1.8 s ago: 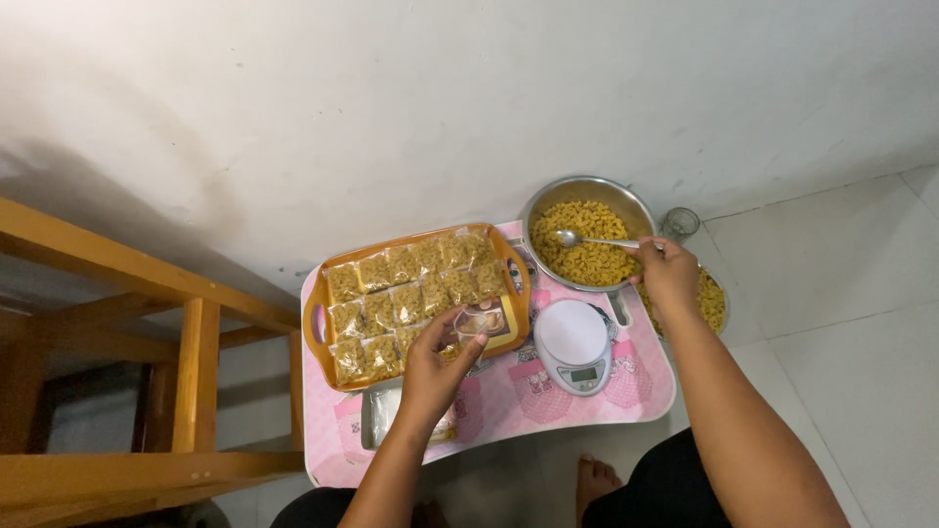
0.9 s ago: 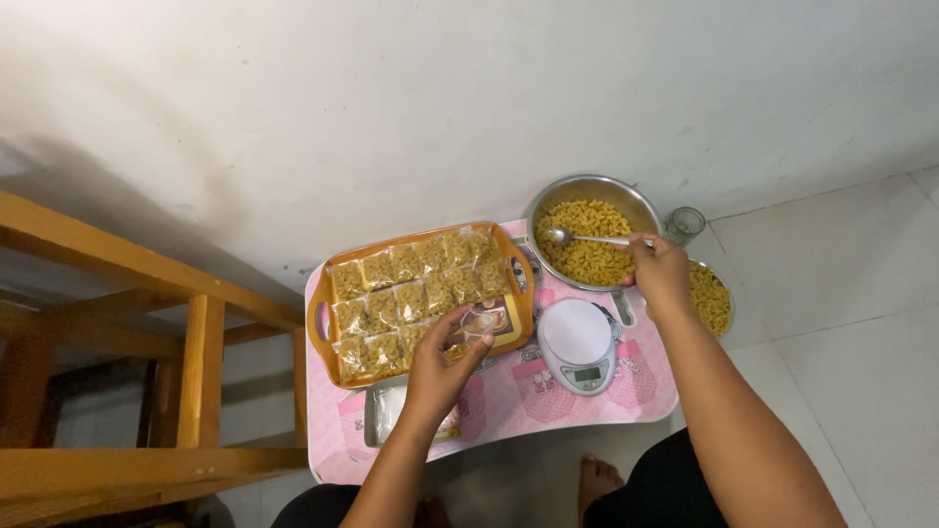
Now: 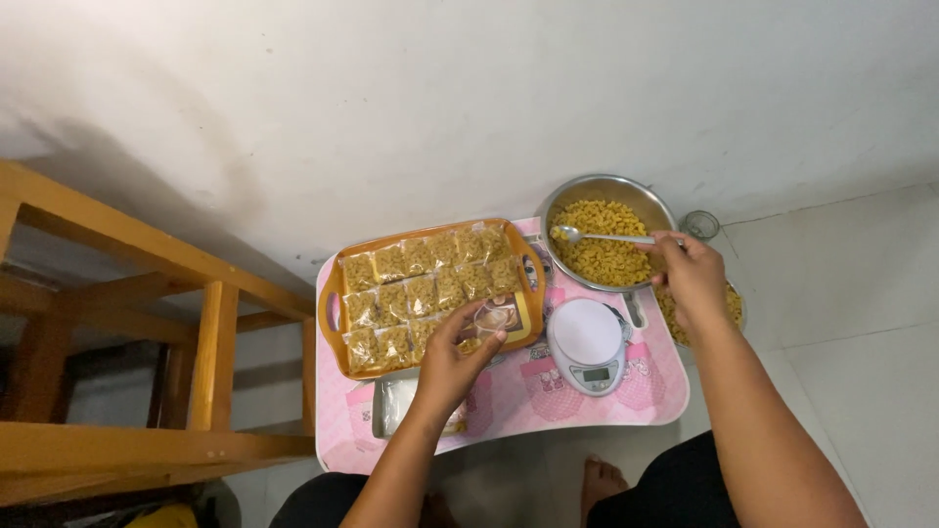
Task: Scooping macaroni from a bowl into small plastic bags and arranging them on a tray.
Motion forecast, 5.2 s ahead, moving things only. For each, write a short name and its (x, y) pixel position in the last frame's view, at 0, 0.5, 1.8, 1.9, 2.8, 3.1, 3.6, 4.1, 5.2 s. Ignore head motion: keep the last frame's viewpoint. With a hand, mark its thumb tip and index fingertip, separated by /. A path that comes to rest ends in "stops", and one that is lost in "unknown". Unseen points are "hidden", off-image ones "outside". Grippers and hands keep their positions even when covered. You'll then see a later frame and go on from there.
long metal spoon: (612, 238) (548, 296) (648, 252) (648, 253) (659, 251) (633, 249) (565, 293) (608, 252) (643, 246)
right hand: (661, 239)/(653, 236) (600, 292)/(590, 286) (690, 246)/(672, 257) (696, 246)/(676, 255) (709, 242)/(695, 245) (687, 240)/(670, 240) (615, 279)/(597, 282) (667, 249)/(646, 247) (691, 247)/(681, 243)

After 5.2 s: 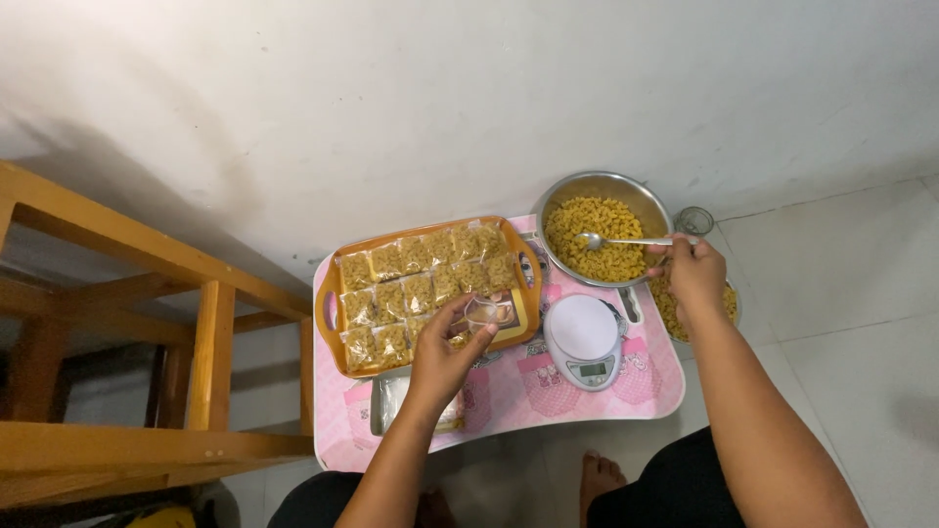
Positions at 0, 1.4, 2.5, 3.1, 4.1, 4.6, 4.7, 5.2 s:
long metal spoon: (634, 242) (629, 234) (633, 245) (622, 242) (532, 297) (634, 235) (628, 243) (622, 246)
small clear plastic bag: (477, 317) (452, 304) (450, 304) (453, 304) (469, 310) stops
left hand: (495, 333)/(475, 298) (474, 318)/(452, 282) (473, 322)/(448, 285) (475, 322)/(450, 286) (489, 329)/(464, 294) stops
right hand: (681, 242)/(670, 239) (671, 232)/(659, 229) (673, 243)/(660, 242) (668, 245)/(656, 242) (566, 293)/(552, 292) (675, 236)/(663, 235) (667, 242)/(654, 244) (664, 246)/(651, 243)

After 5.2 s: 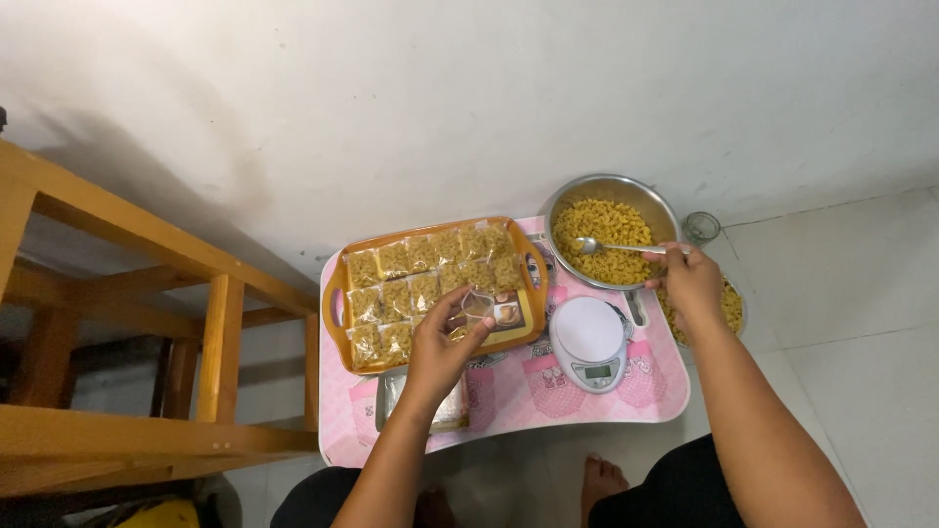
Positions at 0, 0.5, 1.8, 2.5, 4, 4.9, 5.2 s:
long metal spoon: (629, 248) (607, 244) (624, 242) (626, 246) (630, 242) (635, 249) (620, 242)

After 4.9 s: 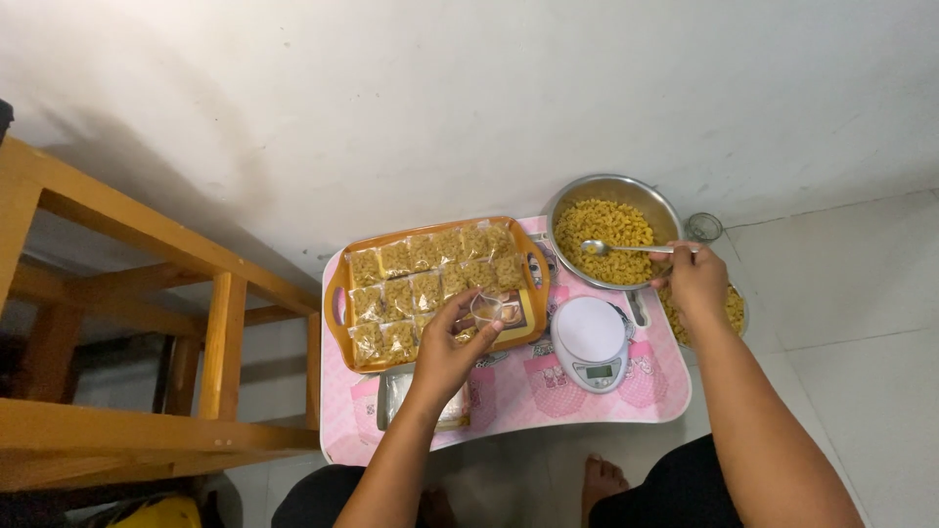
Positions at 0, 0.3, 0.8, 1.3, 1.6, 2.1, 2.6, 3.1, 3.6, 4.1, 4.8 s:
long metal spoon: (638, 249) (625, 242) (552, 295) (636, 243) (626, 249) (637, 246) (584, 267) (606, 244) (623, 246) stops
right hand: (682, 250)/(669, 248) (678, 239)/(663, 236) (591, 288)/(575, 288) (676, 243)/(663, 242) (666, 251)/(653, 247) (682, 248)/(670, 244) (640, 258)/(624, 257) (660, 248)/(641, 246) (661, 247)/(648, 248) stops

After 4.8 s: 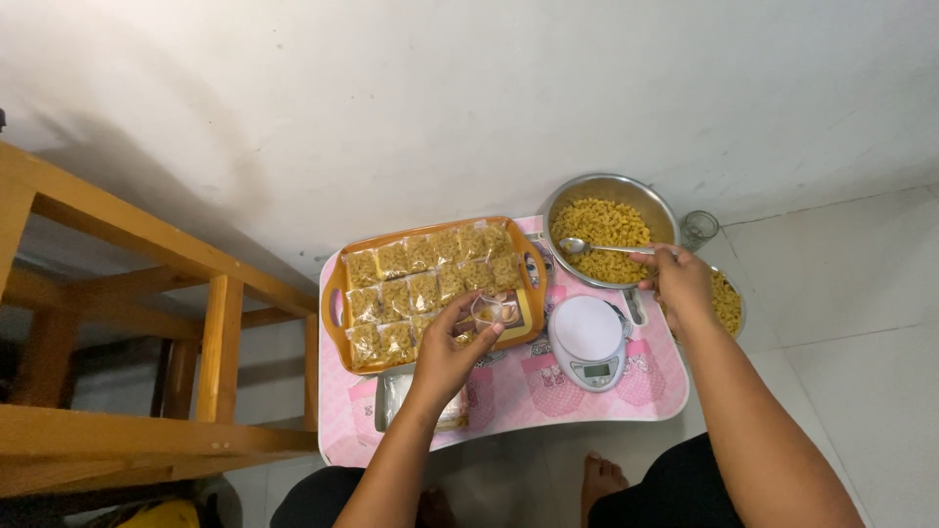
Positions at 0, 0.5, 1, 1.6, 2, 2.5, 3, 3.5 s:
long metal spoon: (616, 249) (582, 267) (615, 240) (625, 254) (626, 251) (630, 248) (552, 294) (636, 240)
right hand: (661, 251)/(650, 247) (636, 258)/(620, 256) (664, 243)/(646, 238) (663, 258)/(651, 256) (673, 256)/(661, 252) (680, 253)/(667, 249) (599, 284)/(581, 287) (677, 244)/(664, 242)

